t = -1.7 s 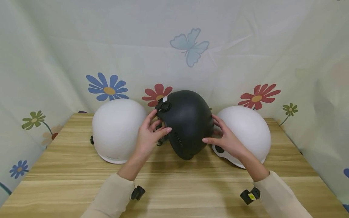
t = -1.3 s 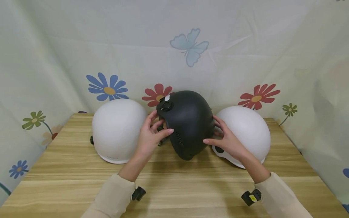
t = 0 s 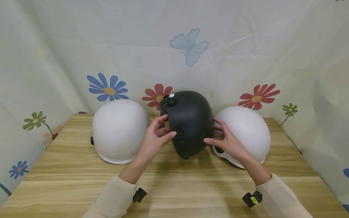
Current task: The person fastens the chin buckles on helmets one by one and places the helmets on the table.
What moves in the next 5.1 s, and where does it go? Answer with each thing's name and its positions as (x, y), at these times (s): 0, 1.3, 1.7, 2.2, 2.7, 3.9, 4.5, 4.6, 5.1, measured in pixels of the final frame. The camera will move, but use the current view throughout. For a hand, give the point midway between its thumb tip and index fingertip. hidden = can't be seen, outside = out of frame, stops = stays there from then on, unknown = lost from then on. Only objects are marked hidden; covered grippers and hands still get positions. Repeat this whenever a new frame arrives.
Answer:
black helmet: (188, 124) (188, 126) (184, 125) (179, 123) (179, 123) (181, 124) (182, 127) (182, 128) (184, 132)
left hand: (169, 123) (177, 131) (181, 138) (184, 149) (185, 153) (152, 125) (152, 122) (152, 122) (154, 130)
right hand: (206, 128) (204, 124) (203, 125) (202, 124) (199, 131) (204, 133) (207, 134) stops

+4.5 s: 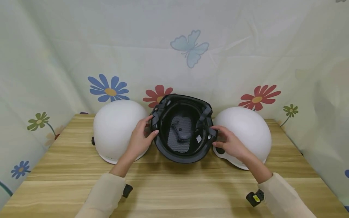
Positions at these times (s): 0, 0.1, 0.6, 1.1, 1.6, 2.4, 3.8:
black helmet: (183, 128) (183, 129) (185, 133) stops
left hand: (152, 123) (152, 123) (154, 131) (151, 128) (149, 125) (150, 128) (147, 128)

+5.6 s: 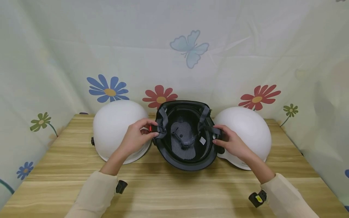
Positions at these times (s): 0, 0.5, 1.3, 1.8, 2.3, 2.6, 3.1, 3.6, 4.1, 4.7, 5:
right hand: (208, 133) (208, 134) (208, 134) (208, 133) (208, 133) (207, 133) (207, 131) (210, 127) (206, 124) (192, 138) (190, 140)

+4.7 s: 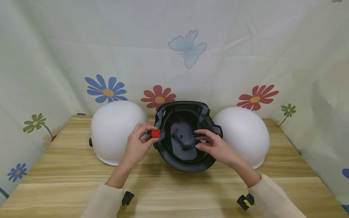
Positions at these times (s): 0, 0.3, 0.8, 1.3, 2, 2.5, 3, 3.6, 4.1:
black helmet: (185, 136) (186, 134) (187, 135) (188, 135) (188, 135) (182, 135) (179, 130) stops
right hand: (191, 138) (189, 140) (185, 142) (184, 143) (186, 145) (187, 144) (193, 140) (193, 136) (186, 142)

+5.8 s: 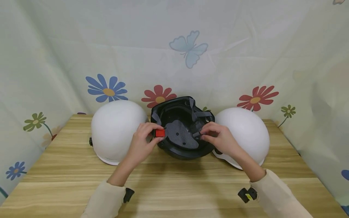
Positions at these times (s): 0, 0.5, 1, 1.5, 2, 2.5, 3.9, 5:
left hand: (160, 133) (161, 131) (162, 131) (167, 132) (169, 133) (173, 134) (174, 133) (178, 134)
right hand: (197, 136) (197, 136) (197, 136) (194, 135) (192, 134) (189, 137) (188, 136) (186, 138)

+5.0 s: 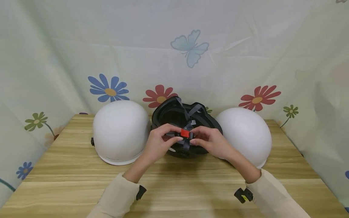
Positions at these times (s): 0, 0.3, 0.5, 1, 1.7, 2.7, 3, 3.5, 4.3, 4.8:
left hand: (179, 135) (179, 139) (178, 140) (173, 141) (165, 140) (155, 143) (157, 143) (156, 136) (163, 140) (162, 141)
right hand: (187, 138) (189, 137) (191, 137) (193, 137) (195, 145) (189, 151) (188, 146) (195, 125) (202, 126) (205, 126)

